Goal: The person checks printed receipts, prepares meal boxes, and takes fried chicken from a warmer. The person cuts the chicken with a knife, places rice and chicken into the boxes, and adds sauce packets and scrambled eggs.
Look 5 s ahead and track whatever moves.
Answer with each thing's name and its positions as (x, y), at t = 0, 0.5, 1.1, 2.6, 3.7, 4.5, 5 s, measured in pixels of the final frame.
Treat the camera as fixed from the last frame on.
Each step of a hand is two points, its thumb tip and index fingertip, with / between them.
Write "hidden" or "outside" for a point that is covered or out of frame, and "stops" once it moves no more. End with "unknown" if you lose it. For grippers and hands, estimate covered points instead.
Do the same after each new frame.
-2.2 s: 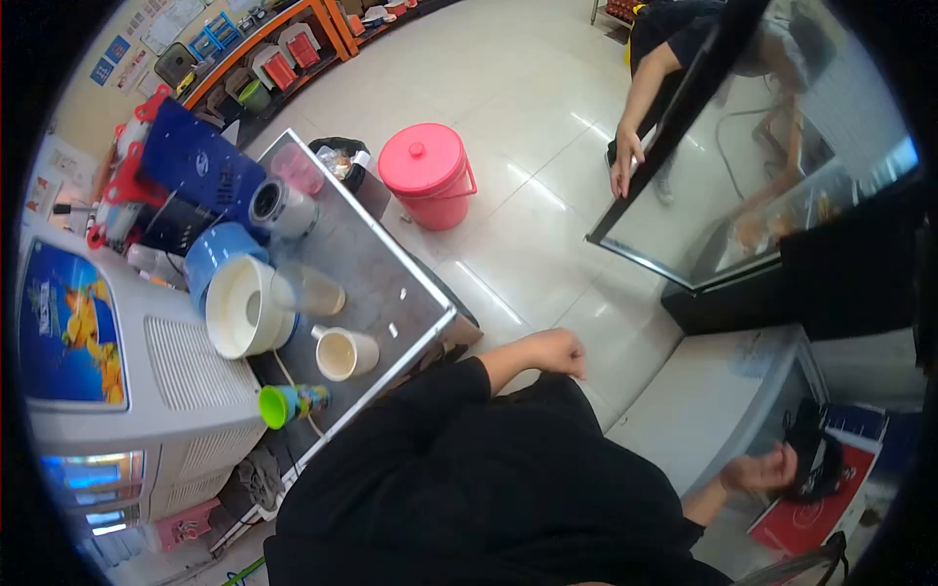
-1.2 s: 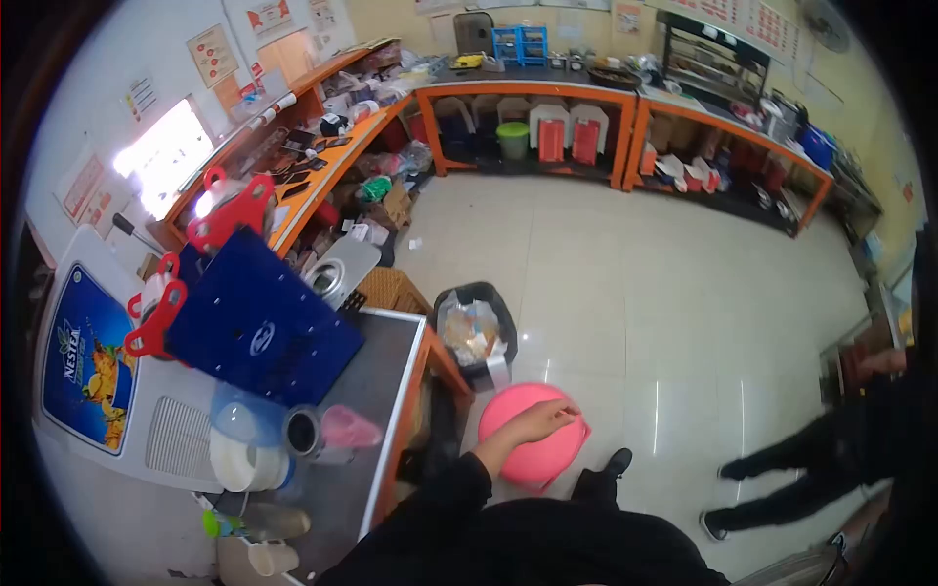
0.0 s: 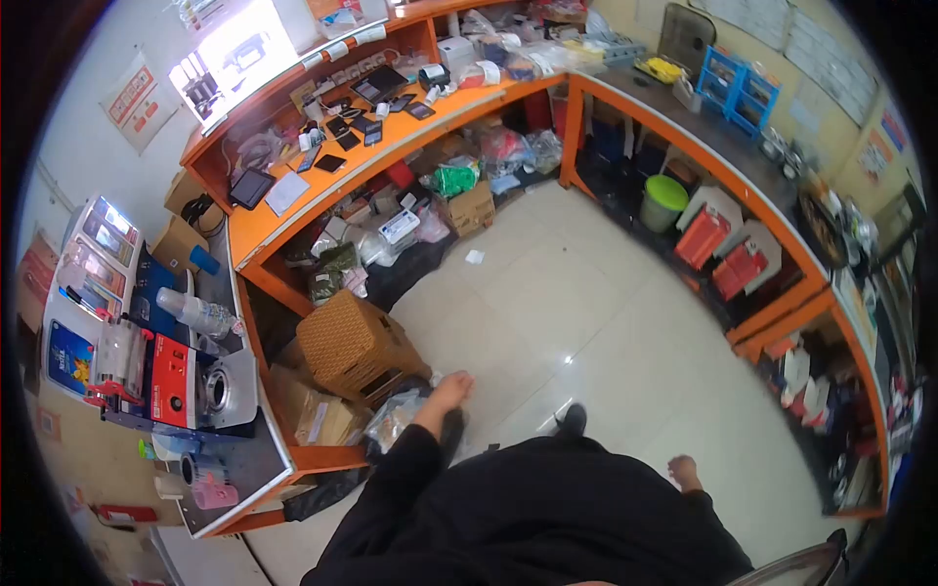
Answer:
long GrabFood receipt: hidden hidden hidden hidden (457, 43) (389, 62) (364, 95)
white printed receipt: hidden hidden hidden hidden hidden (408, 40) (338, 38)
left hand: (471, 387)/(470, 393) (435, 320)/(434, 321) (429, 123)/(431, 126) (434, 69)/(424, 66) (460, 46)/(457, 45) (377, 58)/(382, 61) (347, 92)/(353, 95)
right hand: (666, 467)/(666, 468) (538, 203)/(542, 204) (521, 124)/(529, 129) (482, 82)/(482, 87) (464, 34)/(458, 41) (398, 39)/(398, 41) (350, 33)/(352, 35)

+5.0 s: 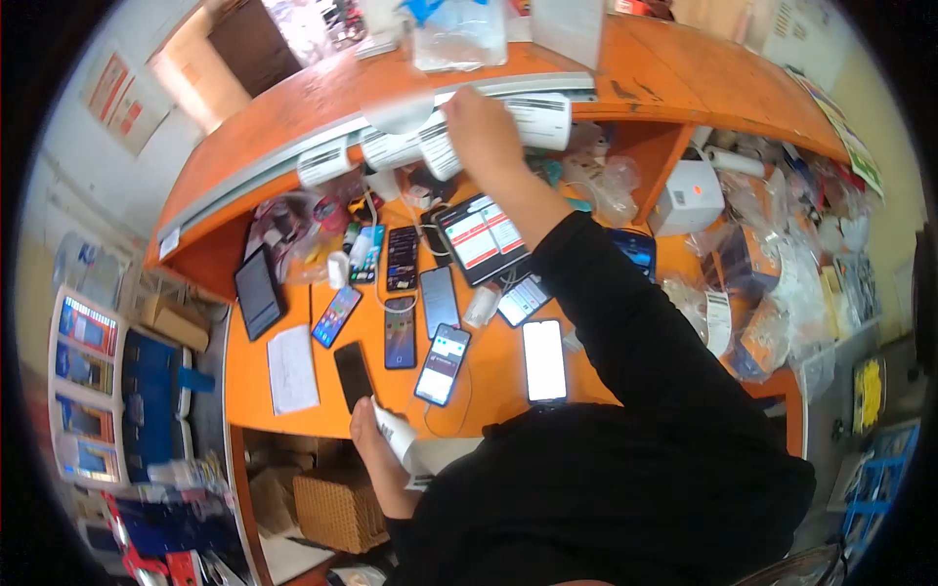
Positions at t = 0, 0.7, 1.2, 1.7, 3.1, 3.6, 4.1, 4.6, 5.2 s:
long GrabFood receipt: (399, 441) (478, 411) (701, 342) (802, 351) (798, 292) stops
white printed receipt: (403, 113) (458, 130) hidden hidden hidden hidden hidden hidden hidden
clear bag of meal boxes with receipt: (742, 256) (742, 256) (742, 256) (742, 256) (739, 273) (741, 272) (763, 251) (794, 101) (760, 71)
left hand: (364, 399)/(378, 403) (465, 365)/(461, 378) (710, 339)/(689, 338) (789, 336)/(781, 327) (777, 255)/(768, 245) (781, 242)/(773, 228) (798, 196)/(794, 201) unknown
right hand: (445, 104)/(455, 109) (422, 159)/(440, 114) (709, 355)/(697, 338) (813, 363)/(810, 350) (801, 295)/(797, 297) stops

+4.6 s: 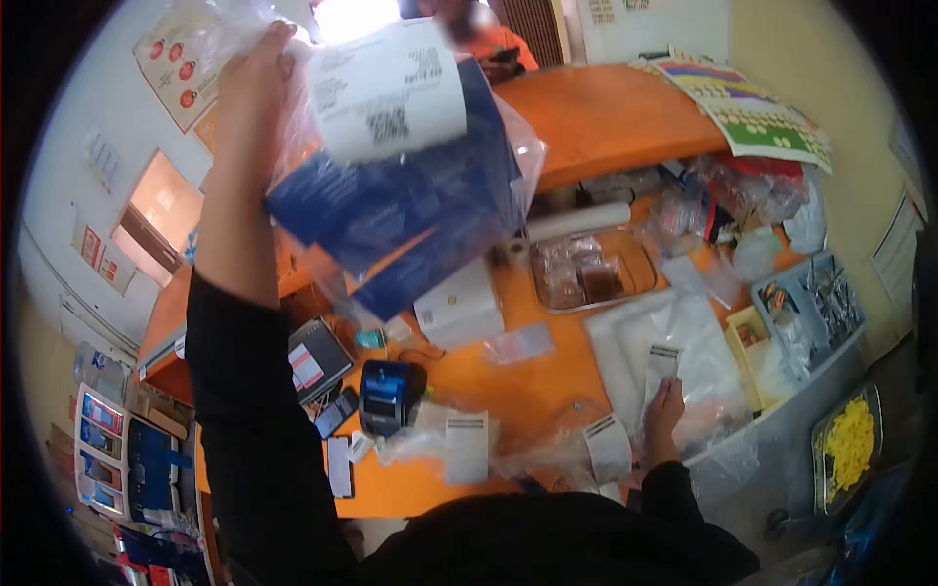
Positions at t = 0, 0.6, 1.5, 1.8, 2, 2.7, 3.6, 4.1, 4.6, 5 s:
long GrabFood receipt: (661, 372) (662, 370) (304, 464) (326, 529) outside hidden hidden hidden hidden hidden
clear bag of meal boxes with receipt: (399, 176) (409, 146) hidden hidden hidden hidden hidden hidden hidden hidden
left hand: (283, 31)/(299, 35) (368, 74)/(357, 62) (250, 432)/(276, 409) (264, 501)/(295, 484) outside unknown
right hand: (667, 380)/(666, 386) (662, 378)/(663, 382) (300, 503)/(310, 486) (316, 565)/(329, 548) outside unknown

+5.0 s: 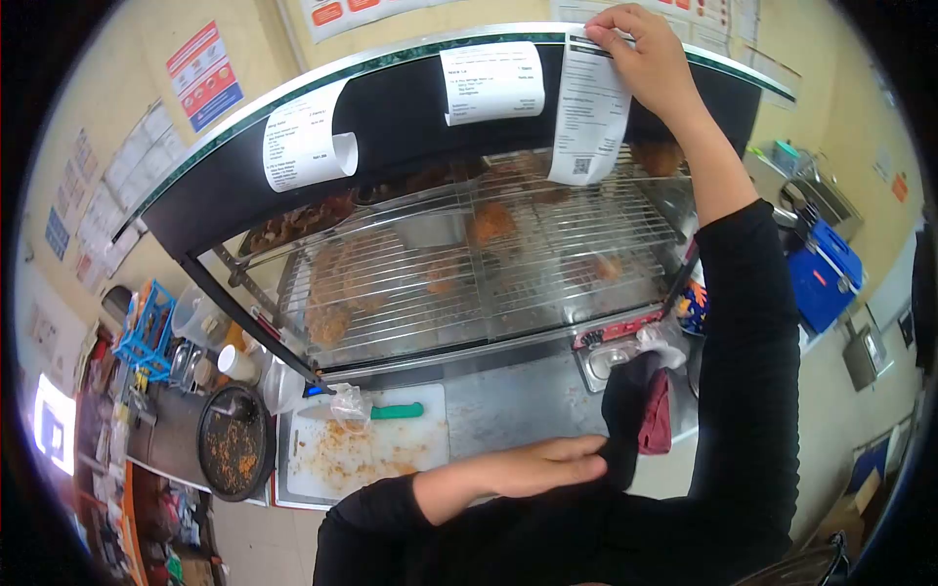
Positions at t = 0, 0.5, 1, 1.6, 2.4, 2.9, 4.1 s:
long GrabFood receipt: (592, 107) (585, 103) (598, 98) (603, 103) (560, 166) hidden hidden
left hand: (596, 464)/(604, 452) (673, 297)/(662, 268) (504, 448)/(528, 426) (395, 502)/(420, 482) outside/(376, 584) outside (453, 492)/(457, 493)
right hand: (598, 36)/(602, 35) (591, 43)/(584, 42) (608, 47)/(606, 38) (606, 40)/(605, 36) (490, 530)/(480, 527) outside (456, 501)/(458, 488)

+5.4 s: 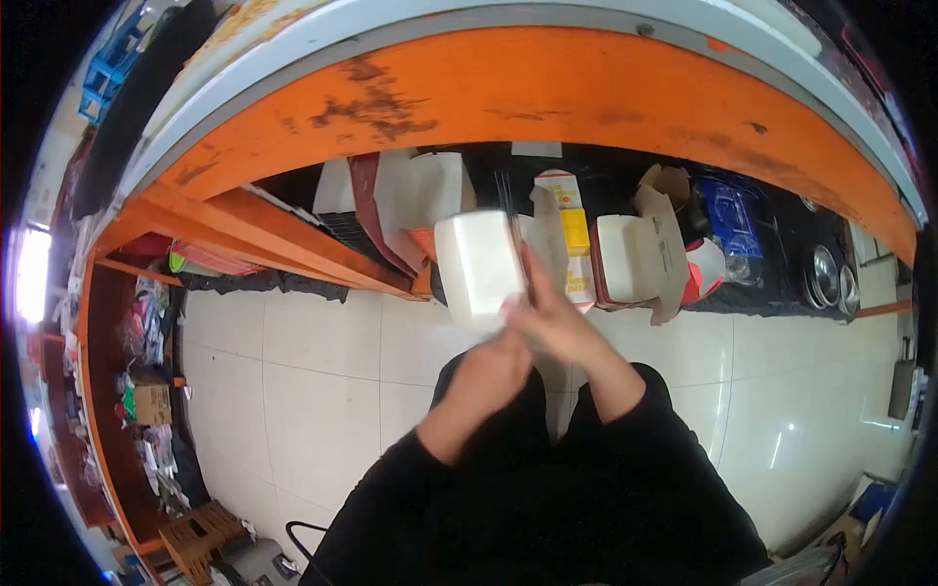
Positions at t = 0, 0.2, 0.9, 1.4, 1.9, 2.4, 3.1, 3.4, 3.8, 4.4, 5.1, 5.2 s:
orange and blue Mang Katsu box: (482, 270) (492, 296) (432, 235) (463, 217) (416, 299) (332, 470) (117, 210) (62, 222) (79, 217) (116, 138) stops
orange and blue Mang Katsu box: (482, 268) (489, 297) (424, 235) (459, 214) (384, 301) (250, 494) (52, 211) hidden (57, 216) (64, 194) (67, 209) (84, 189)
orange and blue Mang Katsu box: (482, 267) (463, 311) (376, 243) (425, 208) (123, 351) hidden hidden hidden hidden hidden hidden hidden
red and white meal box: (422, 198) (422, 198) (350, 178) (406, 225) (571, 393) (65, 363) (115, 129) stops
left hand: (523, 351)/(512, 315) (465, 306)/(456, 291) (319, 169)/(324, 172) (382, 273)/(384, 276) (266, 499)/(227, 501) unknown
right hand: (513, 296)/(537, 246) (534, 272)/(529, 252) (357, 171)/(352, 158) (443, 267)/(424, 243) (573, 378)/(557, 350) (143, 501)/(143, 460) unknown

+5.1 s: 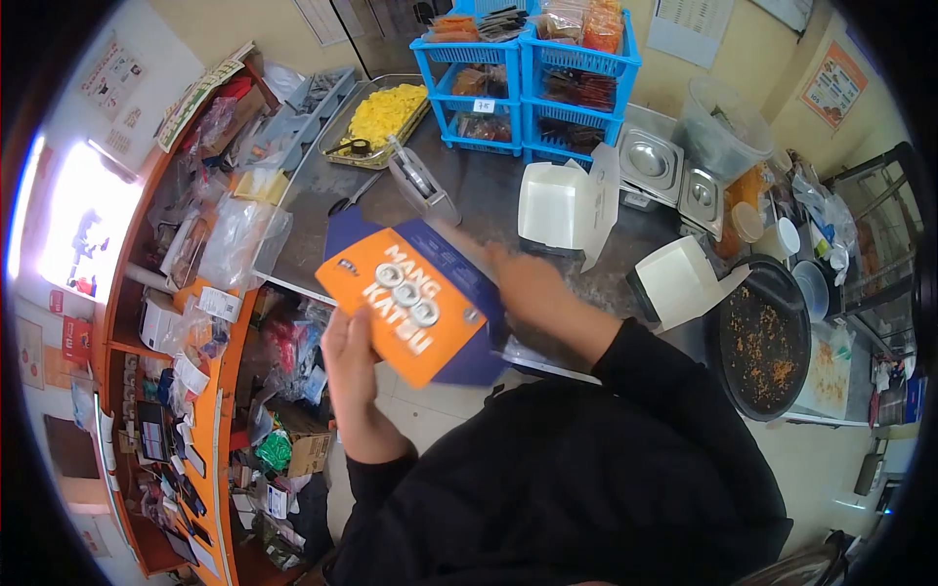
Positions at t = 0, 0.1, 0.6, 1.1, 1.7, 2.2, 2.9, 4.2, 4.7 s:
orange and blue Mang Katsu box: (447, 271) (486, 250) (504, 248) (504, 248) hidden hidden hidden hidden hidden
orange and blue Mang Katsu box: (410, 300) (389, 301) (491, 291) (772, 525) hidden hidden hidden hidden hidden
left hand: (360, 304)/(371, 291) (343, 309)/(356, 301) (466, 252)/(430, 220) (798, 488)/(786, 494) (852, 480)/(855, 481) (878, 478)/(878, 482) unknown
right hand: (506, 277)/(498, 247) (527, 251)/(527, 236) (599, 298)/(600, 270) (787, 500)/(780, 513) (839, 505)/(841, 505) (836, 545)/(841, 544) unknown

